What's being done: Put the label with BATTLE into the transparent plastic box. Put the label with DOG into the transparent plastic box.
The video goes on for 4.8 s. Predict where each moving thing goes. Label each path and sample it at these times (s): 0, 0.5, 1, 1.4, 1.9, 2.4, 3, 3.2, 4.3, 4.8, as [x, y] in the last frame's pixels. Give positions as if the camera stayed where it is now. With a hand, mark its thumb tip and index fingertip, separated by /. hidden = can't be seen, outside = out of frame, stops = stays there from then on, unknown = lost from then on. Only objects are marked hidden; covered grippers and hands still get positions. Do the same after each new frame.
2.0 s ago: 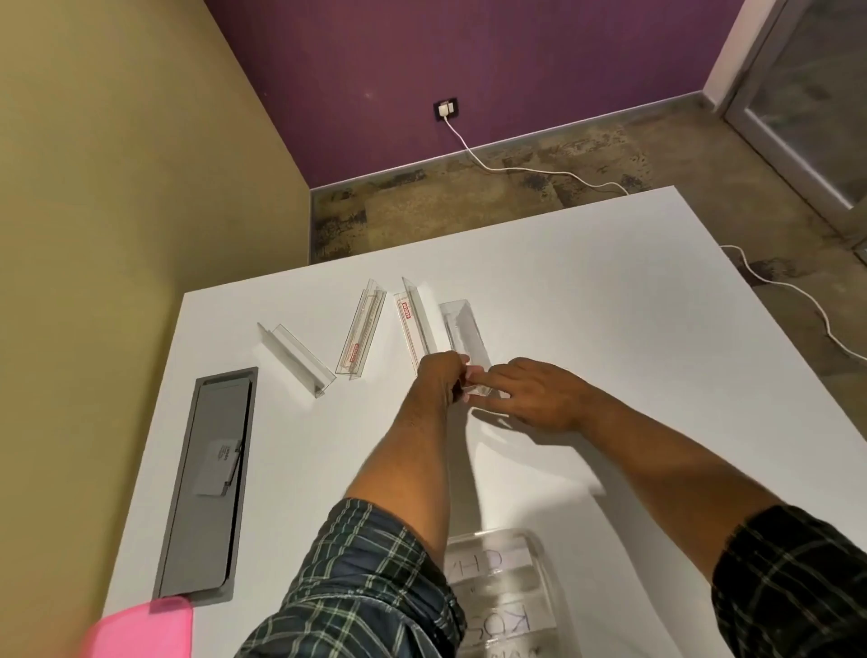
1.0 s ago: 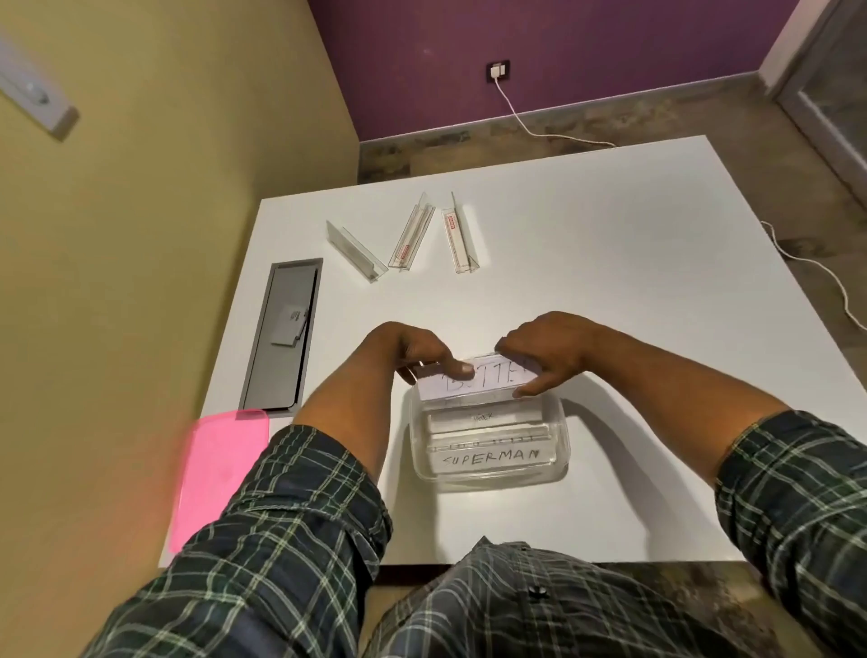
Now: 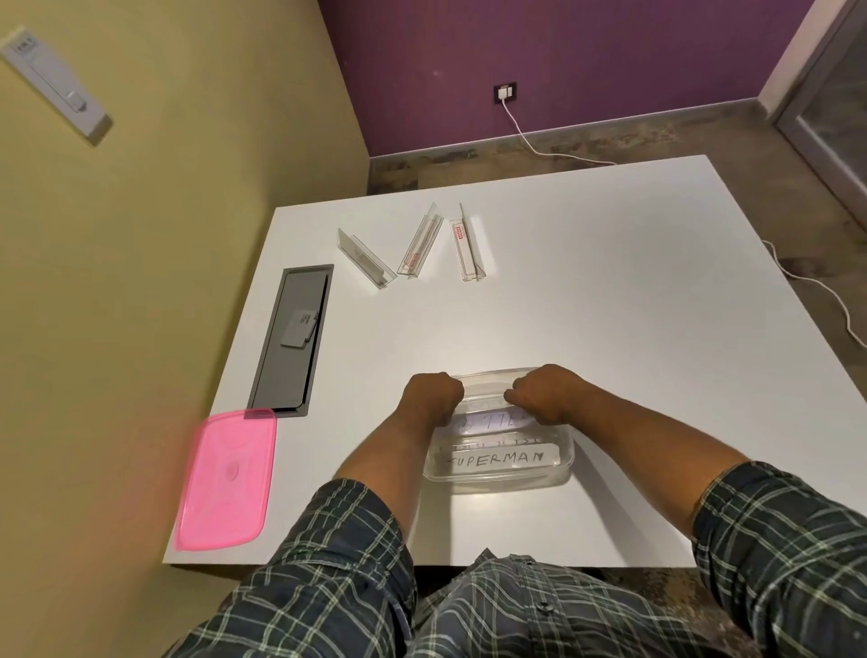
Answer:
clear label holder marked DOG: [367, 258] [367, 258] [367, 258] [367, 258] [361, 255] [359, 255] [401, 262] [435, 276] [494, 444] [493, 453]
left hand: [435, 404]/[443, 401] [462, 385]/[452, 389] [393, 313]/[388, 306] [376, 301]/[362, 277] [385, 298]/[381, 275] [381, 283]/[380, 275] [392, 305]/[396, 279] [405, 317]/[413, 286] [445, 428]/[459, 428] [438, 441]/[438, 433]
right hand: [536, 402]/[522, 395] [480, 355]/[490, 352] [436, 282]/[436, 281] [396, 271]/[393, 256] [377, 279]/[380, 267] [378, 267]/[375, 266] [402, 298]/[418, 278] [448, 277]/[477, 260] [541, 460]/[530, 423] [533, 453]/[529, 426]

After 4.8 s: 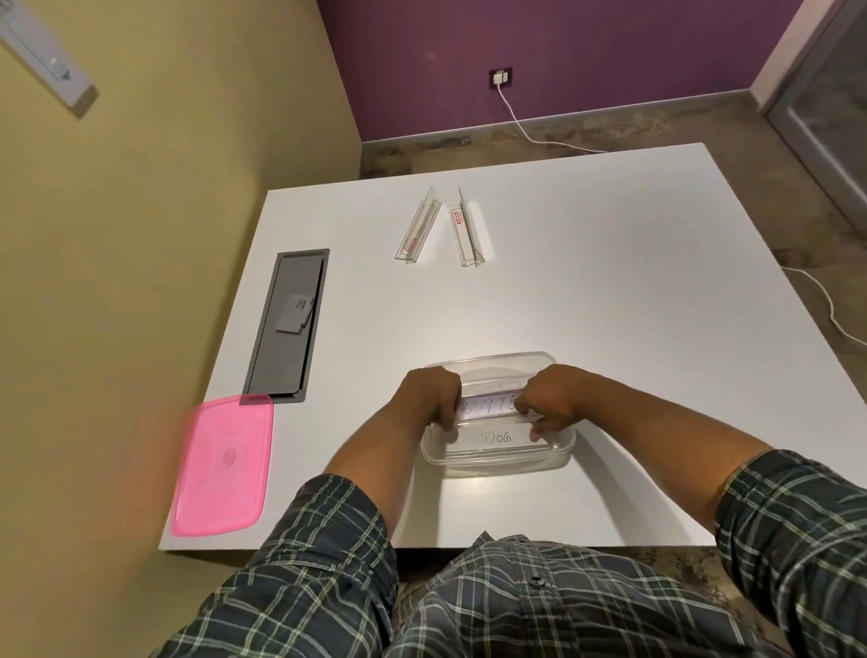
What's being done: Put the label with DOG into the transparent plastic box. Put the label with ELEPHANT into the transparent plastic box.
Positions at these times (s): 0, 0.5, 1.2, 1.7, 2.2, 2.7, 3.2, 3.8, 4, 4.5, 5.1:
clear label holder marked ELEPHANT: [417, 228] [417, 228] [417, 228] [417, 228] [421, 221] [424, 224] [437, 255] [485, 313] [487, 336] [493, 386] [492, 400]
left hand: [440, 426]/[441, 417] [454, 400]/[445, 404] [423, 310]/[416, 314] [409, 259]/[405, 256] [411, 242]/[413, 248] [405, 250]/[411, 248] [391, 255]/[401, 251] [426, 315]/[433, 325] [457, 310]/[442, 341] [442, 401]/[453, 385] [436, 399]/[450, 390]
right hand: [534, 436]/[530, 411] [505, 423]/[535, 406] [490, 246]/[500, 258] [445, 234]/[447, 219] [427, 248]/[428, 228] [432, 256]/[421, 233] [487, 260]/[465, 217] [539, 325]/[524, 292] [540, 349]/[523, 312] [543, 389]/[529, 359] [543, 397]/[532, 379]

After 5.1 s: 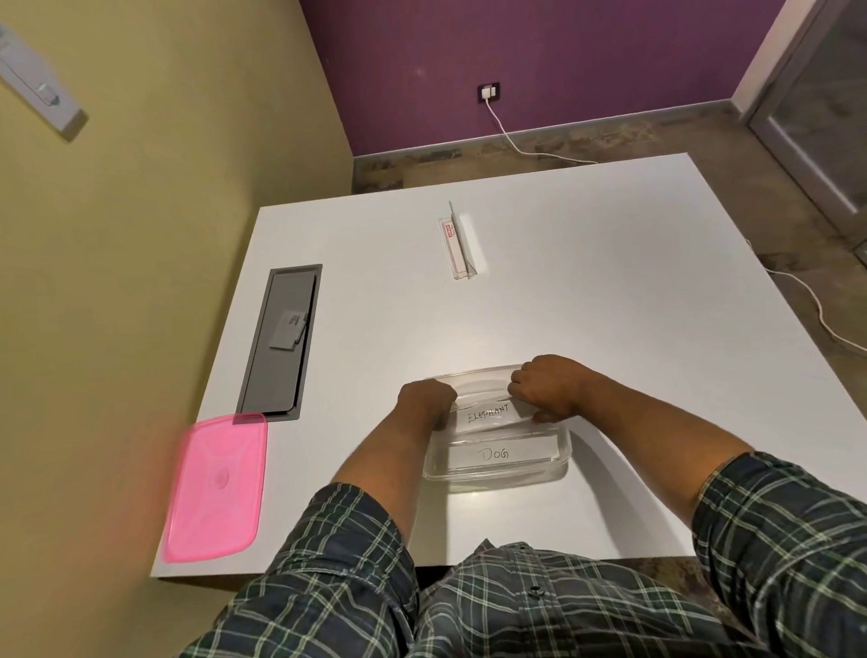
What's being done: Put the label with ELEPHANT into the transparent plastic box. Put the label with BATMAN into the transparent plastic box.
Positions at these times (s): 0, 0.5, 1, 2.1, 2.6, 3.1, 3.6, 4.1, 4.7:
clear label holder marked BATMAN: [455, 246] [455, 246] [455, 246] [455, 246] [452, 246] [464, 261] [470, 306] [477, 375] [487, 442]
left hand: [431, 414]/[445, 404] [429, 404]/[443, 401] [466, 404]/[449, 401] [464, 261]/[455, 262] [463, 258]/[465, 263] [429, 263]/[437, 264] [423, 306]/[441, 308] [458, 356]/[442, 367] [452, 462]/[447, 445]
right hand: [538, 409]/[526, 391] [537, 390]/[528, 392] [500, 372]/[521, 365] [476, 269]/[480, 249] [465, 290]/[459, 263] [485, 270]/[484, 231] [523, 309]/[503, 275] [516, 381]/[505, 343] [522, 454]/[511, 414]

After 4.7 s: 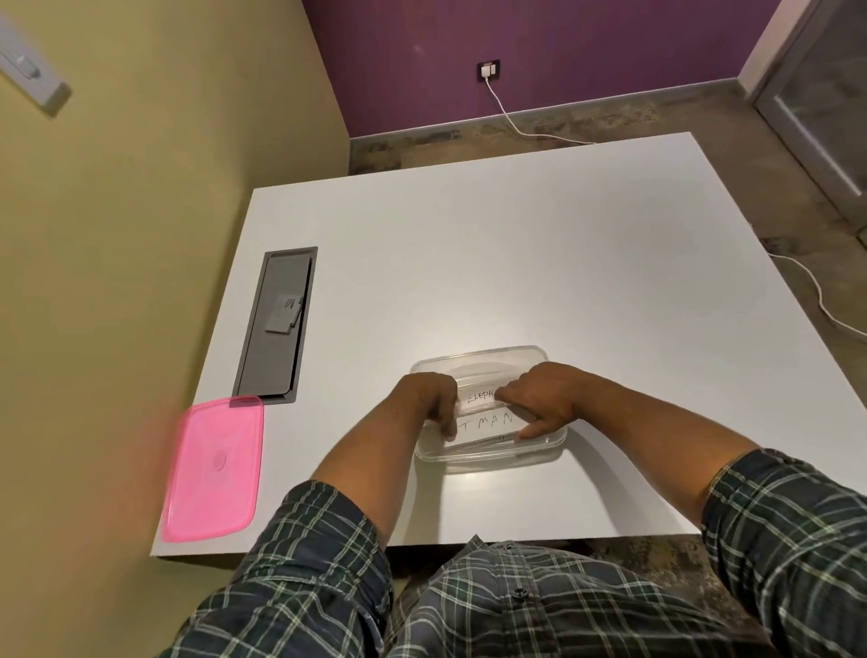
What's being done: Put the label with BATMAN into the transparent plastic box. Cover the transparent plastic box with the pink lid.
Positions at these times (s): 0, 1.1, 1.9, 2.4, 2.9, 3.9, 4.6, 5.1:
pink plastic lid: [215, 467] [215, 467] [215, 467] [215, 467] [235, 457] [237, 404] [349, 338] [452, 342]
left hand: [447, 444]/[442, 426] [467, 399]/[445, 393] [291, 369]/[291, 366] [239, 468]/[196, 455] [249, 490]/[211, 484] [178, 449]/[172, 446] [254, 299]/[247, 308] [380, 363]/[376, 369]
right hand: [517, 435]/[507, 395] [508, 409]/[524, 387] [369, 331]/[362, 305] [302, 387]/[253, 354] [265, 424]/[233, 406] [265, 383]/[251, 379] [382, 281]/[389, 284] [504, 300]/[516, 307]

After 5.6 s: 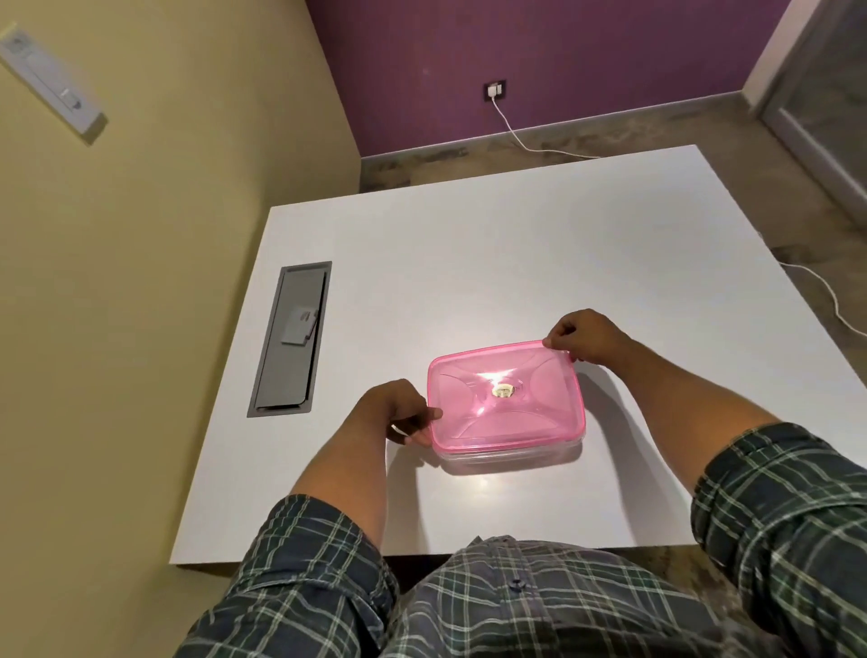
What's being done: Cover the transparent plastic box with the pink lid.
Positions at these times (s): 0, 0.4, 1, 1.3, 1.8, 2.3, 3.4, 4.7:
pink plastic lid: [504, 395] [505, 400] [505, 388] [503, 374] stops
transparent plastic box: [508, 425] [508, 425] [507, 411] [504, 398] [506, 402] [506, 402] [508, 402] [509, 409]
left hand: [440, 414]/[427, 427] [437, 422]/[425, 430] [439, 406]/[432, 414] [448, 413]/[436, 415] [449, 426]/[435, 423] [444, 430]/[429, 424] [437, 426]/[430, 339] [440, 343]/[431, 355]
right hand: [548, 346]/[558, 349] [552, 353]/[566, 354] [558, 348]/[572, 358] [561, 378]/[576, 372] [567, 412]/[577, 404] [564, 410]/[583, 397] [547, 327]/[571, 359] [547, 335]/[572, 346]

